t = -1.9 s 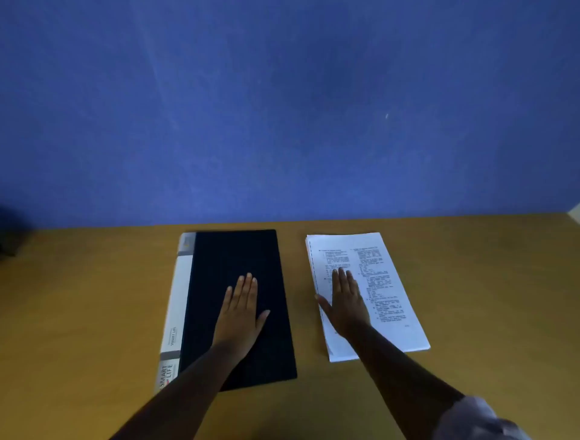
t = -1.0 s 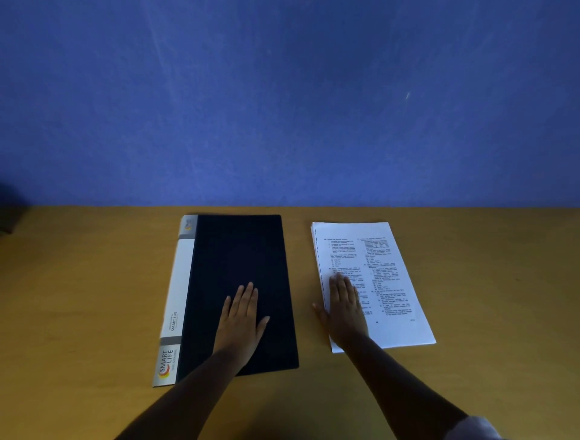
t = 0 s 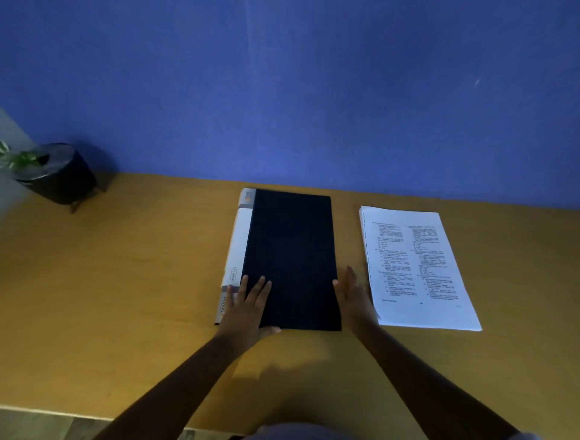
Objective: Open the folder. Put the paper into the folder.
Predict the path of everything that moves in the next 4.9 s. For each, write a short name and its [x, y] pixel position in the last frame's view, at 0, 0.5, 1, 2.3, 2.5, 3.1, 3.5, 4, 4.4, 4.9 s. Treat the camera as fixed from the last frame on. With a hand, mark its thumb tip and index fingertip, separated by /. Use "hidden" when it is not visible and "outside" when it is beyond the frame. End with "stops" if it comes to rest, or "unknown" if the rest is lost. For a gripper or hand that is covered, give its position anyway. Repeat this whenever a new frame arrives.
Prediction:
black folder with white spine label: [282, 256] [286, 251] [275, 250] [255, 254] [255, 254] [256, 262] stops
left hand: [280, 326]/[266, 279] [274, 309]/[274, 280] [239, 287]/[245, 279] [184, 301]/[202, 322] [191, 309]/[203, 327] [251, 257]/[234, 243] [250, 281]/[228, 263] [259, 293]/[251, 281] [263, 299]/[251, 284] [261, 305]/[253, 286]
right hand: [335, 281]/[346, 265] [340, 283]/[336, 272] [307, 300]/[311, 275] [316, 316]/[328, 288] [317, 316]/[330, 288] [312, 276]/[324, 250] [316, 285]/[327, 261] stops

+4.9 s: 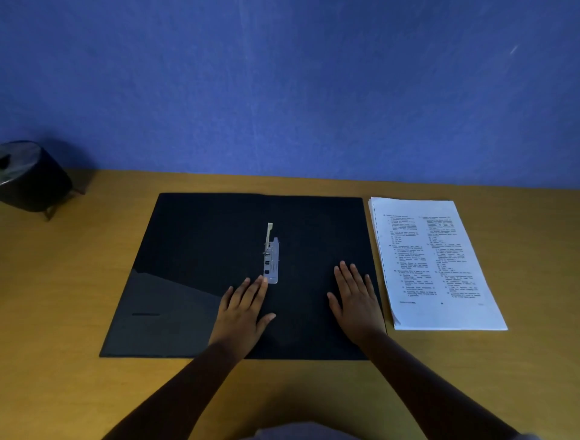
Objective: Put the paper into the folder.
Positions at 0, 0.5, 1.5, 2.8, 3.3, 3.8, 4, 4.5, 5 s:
stack of printed white paper: [431, 259] [431, 259] [431, 259] [437, 263] [431, 261] [432, 259] [430, 259] [441, 259] [409, 228]
left hand: [270, 315]/[259, 293] [272, 304]/[255, 289] [392, 298]/[369, 288] [404, 283]/[417, 303] [399, 269]/[387, 284] [400, 278]/[393, 274] [389, 278]/[386, 270] [389, 279]/[393, 269] [336, 270]/[332, 261]
right hand: [330, 291]/[339, 264] [329, 291]/[338, 263] [471, 285]/[499, 269] [467, 295]/[478, 272] [467, 296]/[477, 273] [468, 296]/[478, 275] [475, 288]/[486, 273] [487, 266]/[472, 278] [437, 258]/[444, 245]

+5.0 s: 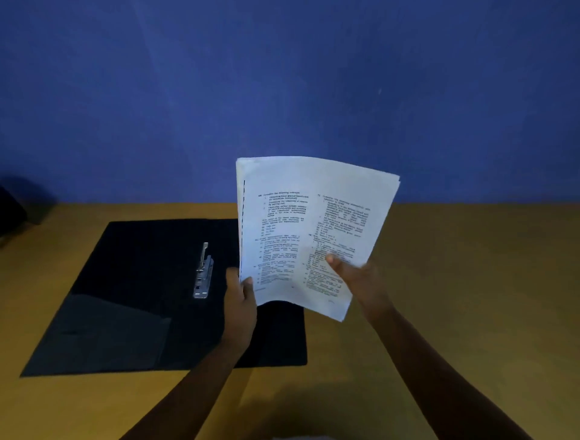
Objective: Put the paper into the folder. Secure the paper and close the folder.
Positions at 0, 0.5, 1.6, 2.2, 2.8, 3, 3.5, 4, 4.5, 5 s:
stack of printed white paper: [308, 236] [282, 255] [252, 280] [250, 283] [264, 272] [265, 272] [257, 270] [257, 269] [263, 272] [286, 278]
left hand: [248, 278]/[245, 270] [236, 292]/[229, 289] [205, 308]/[199, 304] [189, 309]/[181, 287] [189, 305]/[191, 272] [191, 308]/[194, 274] [208, 304]/[192, 276] [198, 304]/[193, 282] [199, 307]/[200, 287] [222, 309]/[220, 286]
right hand: [325, 259]/[327, 246] [293, 278]/[296, 261] [269, 293]/[275, 285] [271, 286]/[291, 275] [285, 270]/[304, 262] [285, 267]/[306, 262] [289, 267]/[309, 257] [291, 274]/[310, 258] [294, 280]/[316, 264] [315, 290]/[338, 273]

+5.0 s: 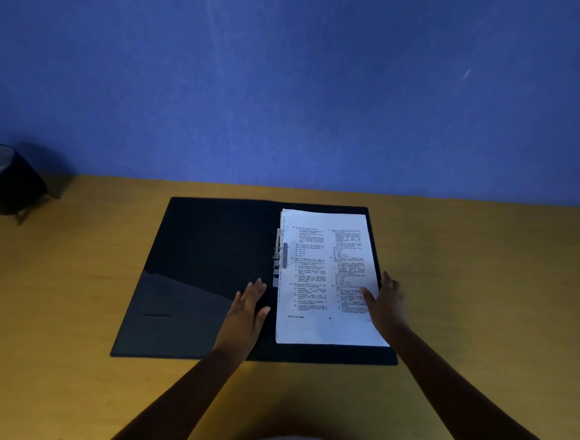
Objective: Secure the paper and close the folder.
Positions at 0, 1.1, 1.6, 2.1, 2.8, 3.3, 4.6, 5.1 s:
left hand: [267, 304]/[263, 279] [317, 367]/[308, 324] [270, 298]/[253, 290] [254, 297]/[247, 303] [259, 300]/[250, 295] [257, 268]/[253, 251] [300, 247]/[291, 236] [300, 252]/[291, 241]
right hand: [363, 289]/[385, 272] [336, 220]/[328, 205] [370, 257]/[375, 246] [376, 278]/[373, 257] [321, 263]/[334, 241] stops

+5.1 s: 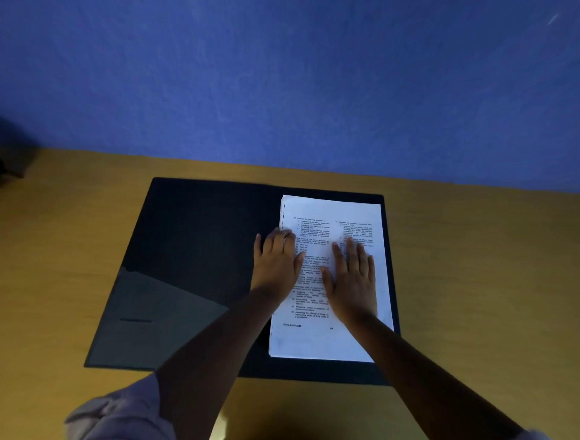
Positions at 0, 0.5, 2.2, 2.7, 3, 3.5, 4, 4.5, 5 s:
black folder with white spine label: [255, 270] [255, 270] [259, 279] [290, 283] [310, 286] [348, 291] [344, 291] [346, 290] [306, 288]
left hand: [301, 251]/[292, 236] [300, 262]/[288, 234] [97, 278]/[98, 296] unknown
right hand: [324, 266]/[339, 241] [324, 266]/[339, 241] [309, 312]/[322, 282] [307, 322]/[323, 285] [313, 311]/[333, 278] [430, 285]/[400, 289] [414, 299]/[401, 299] [406, 303]/[406, 292] [365, 298]/[375, 282]

